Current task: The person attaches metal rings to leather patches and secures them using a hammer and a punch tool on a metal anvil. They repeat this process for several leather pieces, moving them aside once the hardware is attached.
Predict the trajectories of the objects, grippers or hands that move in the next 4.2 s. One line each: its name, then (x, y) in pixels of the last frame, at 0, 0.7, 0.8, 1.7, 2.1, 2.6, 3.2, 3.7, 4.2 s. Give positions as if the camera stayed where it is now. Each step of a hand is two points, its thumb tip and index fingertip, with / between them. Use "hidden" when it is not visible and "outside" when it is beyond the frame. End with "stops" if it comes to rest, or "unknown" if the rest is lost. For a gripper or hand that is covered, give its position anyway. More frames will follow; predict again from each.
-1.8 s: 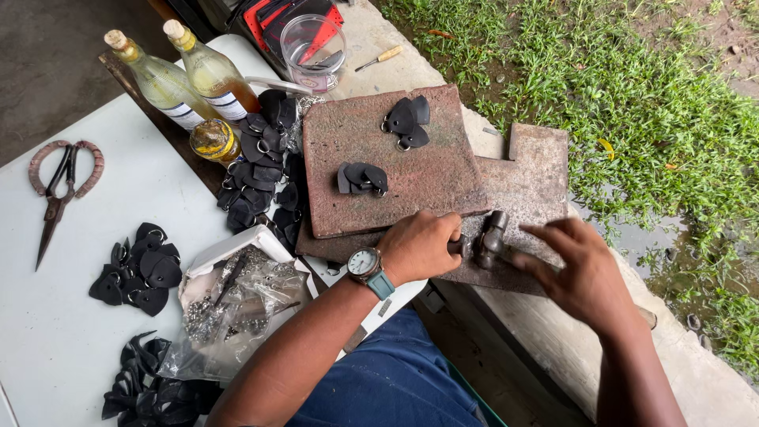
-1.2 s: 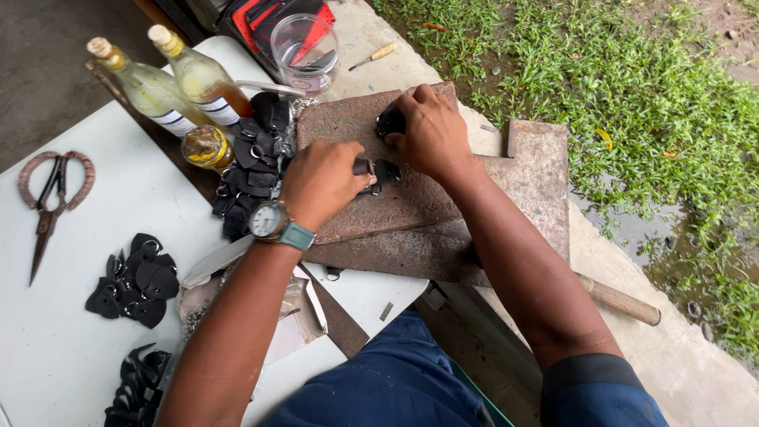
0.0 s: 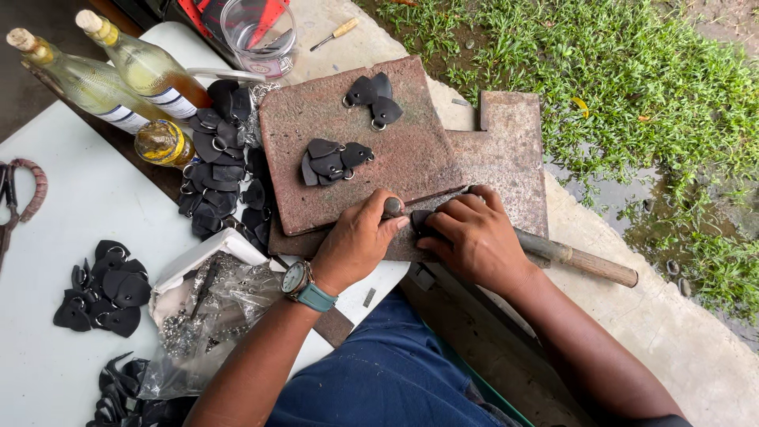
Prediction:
ball-peen hammer with wooden handle: (543, 248) (543, 248) (543, 248) (543, 248) (556, 220) (543, 212) (652, 165) (563, 229) (545, 247)
thick steel rivet setter: (393, 209) (383, 208) (382, 210) (404, 206) (428, 205) (431, 210) (430, 208) (396, 192) (407, 239)
black leather patch with ring: (423, 222) (422, 220) (424, 219) (421, 221) (421, 221) (421, 221) (421, 221) (421, 221) (409, 210)
left hand: (406, 218)/(396, 204) (395, 218)/(386, 211) (392, 223)/(383, 216) (417, 222)/(409, 207) (431, 220)/(423, 197) (434, 224)/(426, 202) (432, 227)/(421, 211) (407, 209)/(401, 204) (406, 227)/(407, 226)
right hand: (422, 245)/(433, 227) (428, 227)/(424, 214) (431, 222)/(423, 210) (491, 256)/(502, 214) (525, 229)/(550, 204) (513, 203)/(521, 196) (612, 153)/(643, 119) (526, 220)/(521, 194) (494, 229)/(500, 193)

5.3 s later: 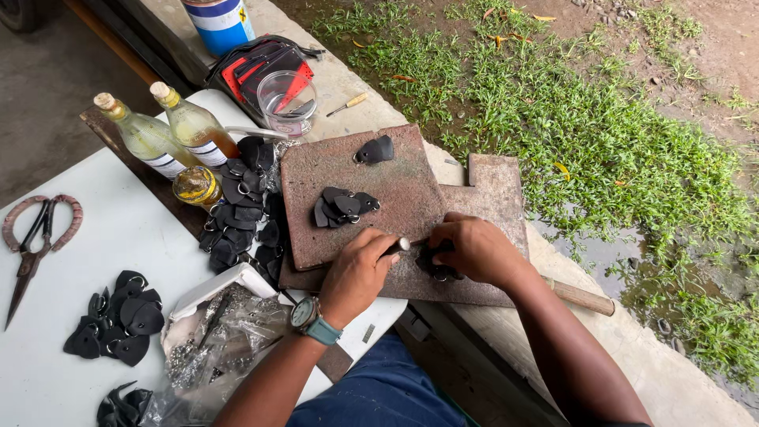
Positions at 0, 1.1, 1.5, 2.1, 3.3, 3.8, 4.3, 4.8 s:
ball-peen hammer with wooden handle: (534, 281) (567, 238) (579, 235) (545, 252) (541, 285) (541, 285) (541, 285) (529, 277)
thick steel rivet setter: (398, 247) (442, 249) (443, 256) (440, 253) (332, 204) (318, 201) (377, 217) (419, 239)
black leather patch with ring: (436, 256) (436, 269) (436, 269) (436, 269) (351, 206) (355, 211) stops
black leather patch with ring: (370, 152) (370, 152) (370, 152) (370, 152) (370, 152) (372, 149) (421, 252) (428, 261)
left hand: (396, 257)/(396, 242) (443, 262)/(439, 246) (444, 264)/(438, 251) (442, 264)/(435, 249) (329, 214)/(325, 196) (328, 209)/(326, 204) (387, 228)/(380, 215) (424, 249)/(420, 236)
right hand: (435, 263)/(434, 248) (542, 234)/(560, 209) (559, 220)/(563, 219) (532, 239)/(526, 234) (369, 243)/(367, 213) (375, 157)/(380, 147) (429, 250)/(424, 229) (500, 285)/(505, 257)

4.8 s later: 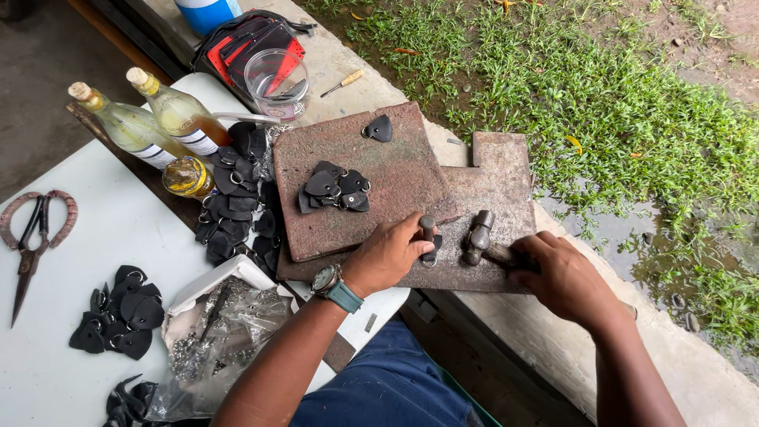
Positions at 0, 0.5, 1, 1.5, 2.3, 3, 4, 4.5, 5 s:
ball-peen hammer with wooden handle: (543, 272) (645, 218) (729, 203) (573, 275) (557, 296) (557, 296) (614, 224) (733, 190) (570, 274)
thick steel rivet setter: (427, 232) (446, 240) (438, 243) (425, 250) (334, 188) (400, 241) (449, 238) (449, 240) (426, 243)
black leather patch with ring: (431, 249) (431, 249) (431, 249) (431, 249) (342, 182) (334, 197) stops
black leather patch with ring: (378, 128) (378, 128) (378, 128) (378, 128) (389, 134) (438, 254) (446, 255) stops
left hand: (432, 242)/(429, 229) (446, 253)/(442, 228) (442, 255)/(434, 237) (430, 252)/(428, 238) (351, 208)/(337, 182) (407, 255)/(396, 245) (452, 252)/(445, 234) (449, 253)/(446, 230) (432, 250)/(430, 242)
right hand: (512, 279)/(518, 250) (593, 210)/(632, 186) (631, 178)/(619, 168) (533, 266)/(527, 238) (393, 143)/(409, 120) (455, 255)/(454, 235) (583, 232)/(605, 214) (597, 196)/(595, 191) (535, 265)/(532, 238)

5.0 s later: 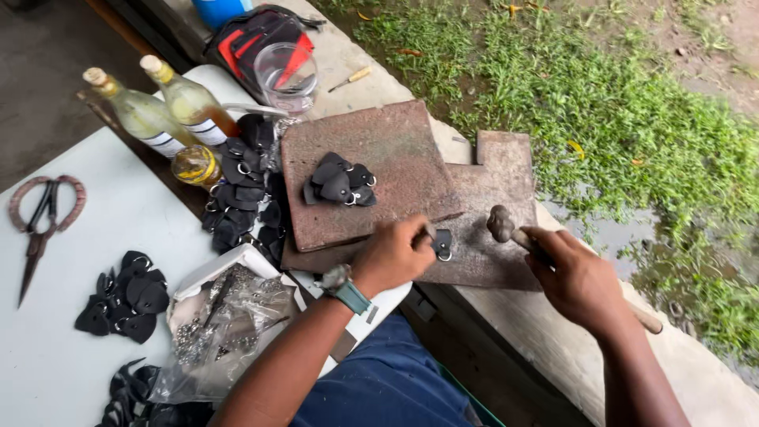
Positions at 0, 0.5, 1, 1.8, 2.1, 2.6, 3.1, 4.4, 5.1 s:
ball-peen hammer with wooden handle: (563, 267) (537, 281) (522, 288) stops
thick steel rivet setter: (423, 235) (430, 257) (314, 191) (280, 196) (285, 192) (282, 195) (117, 268) (75, 306) (202, 303)
black leather patch with ring: (442, 244) (436, 242) (322, 173) hidden hidden hidden hidden hidden hidden
bunch of riveted black leather patches: (339, 181) (339, 181) (339, 181) (311, 196) (306, 192) (302, 188) (140, 250) (107, 299) (93, 308)
left hand: (429, 242)/(427, 234) (428, 248)/(423, 246) (320, 192)/(322, 178) (298, 218)/(286, 173) (300, 204)/(299, 180) (299, 197)/(298, 190) (133, 266)/(139, 256) (91, 307)/(88, 292) (206, 317)/(191, 294)
right hand: (529, 258)/(527, 231) (498, 280)/(501, 244) (371, 247)/(371, 169) (310, 244)/(302, 156) (298, 212)/(295, 172) (306, 193)/(294, 177) (149, 255)/(123, 242) (131, 311)/(114, 291) (252, 275)/(248, 263)

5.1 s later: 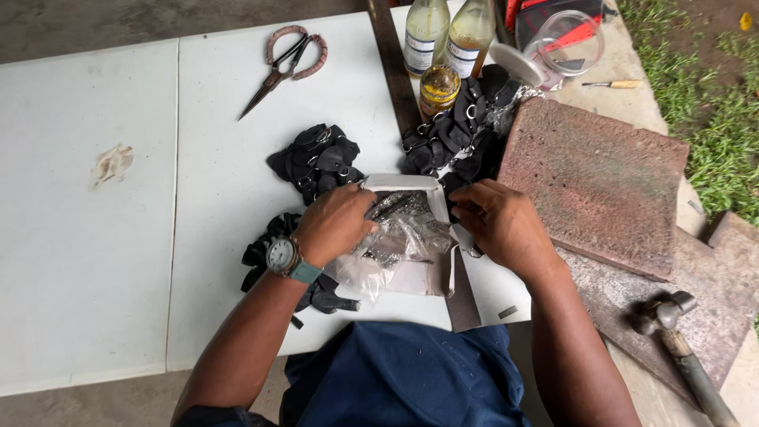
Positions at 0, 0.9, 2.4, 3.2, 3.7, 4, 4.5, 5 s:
thick steel rivet setter: (379, 209) hidden (354, 229) stops
slim dark hole punch: (398, 205) (387, 177) (477, 285) (525, 179) (388, 162) (395, 148) (546, 140) (547, 183)
black leather patch with ring: hidden hidden (490, 144) (616, 222) (609, 224) (609, 224) (609, 224) (614, 219)
black leather patch with ring: hidden hidden hidden hidden hidden (406, 145) (552, 173) (574, 167)
black leather patch with ring: hidden hidden hidden hidden hidden hidden (592, 165) (613, 178)
left hand: (376, 223)/(371, 195) (390, 192)/(383, 184) (470, 278)/(461, 274) (523, 185)/(529, 178) (392, 180)/(373, 171) (395, 165)/(380, 165) (558, 164)/(537, 165) (560, 203)/(555, 177)
right hand: (457, 213)/(458, 199) (442, 159)/(420, 145) (491, 157)/(472, 128) (617, 246)/(607, 192) (433, 172)/(405, 163) (422, 173)/(410, 166) (606, 179)/(593, 152) (635, 243)/(620, 213)

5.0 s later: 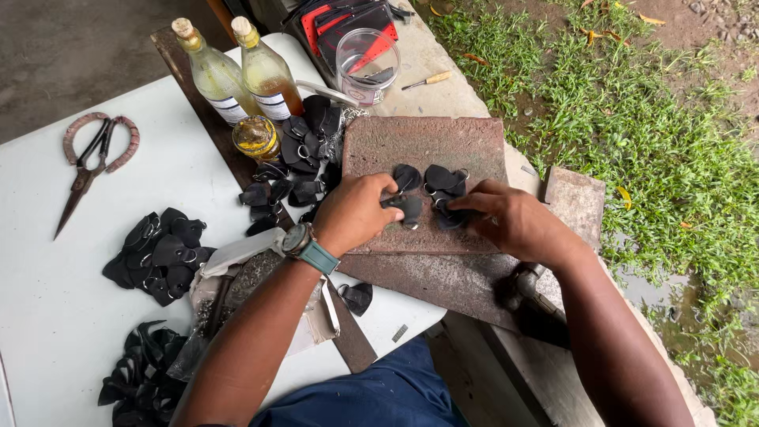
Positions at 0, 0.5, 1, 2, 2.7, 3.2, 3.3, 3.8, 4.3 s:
slim dark hole punch: (390, 199) (398, 188) (390, 179) (373, 211) (375, 172) (398, 172) (443, 189) (359, 167) (346, 180)
black leather patch with ring: (406, 178) (409, 179) (398, 200) (391, 223) (393, 215) (393, 215) (393, 215) (393, 215) (380, 210)
black leather patch with ring: (440, 179) (440, 179) (445, 176) (440, 171) (489, 213) stops
black leather patch with ring: (454, 184) (454, 184) (454, 184) (454, 184) (454, 184) (486, 178) (485, 182) (479, 184) (472, 187)
black leather patch with ring: (444, 202) (444, 202) (444, 202) (444, 202) (444, 202) (444, 202) (444, 202) (451, 189) (440, 187)
left hand: (403, 216)/(395, 191) (417, 205)/(406, 183) (398, 185)/(385, 205) (386, 226)/(390, 202) (385, 183)/(392, 175) (406, 181)/(405, 184) (446, 193)/(444, 189) (373, 177)/(371, 169) (358, 190)/(346, 181)
right hand: (476, 230)/(456, 208) (466, 233)/(465, 217) (458, 195)/(457, 172) (433, 188)/(444, 158) (495, 196)/(488, 180) (498, 182)/(493, 158) (494, 184)/(496, 164) (448, 193)/(453, 175) (386, 244)/(377, 227)

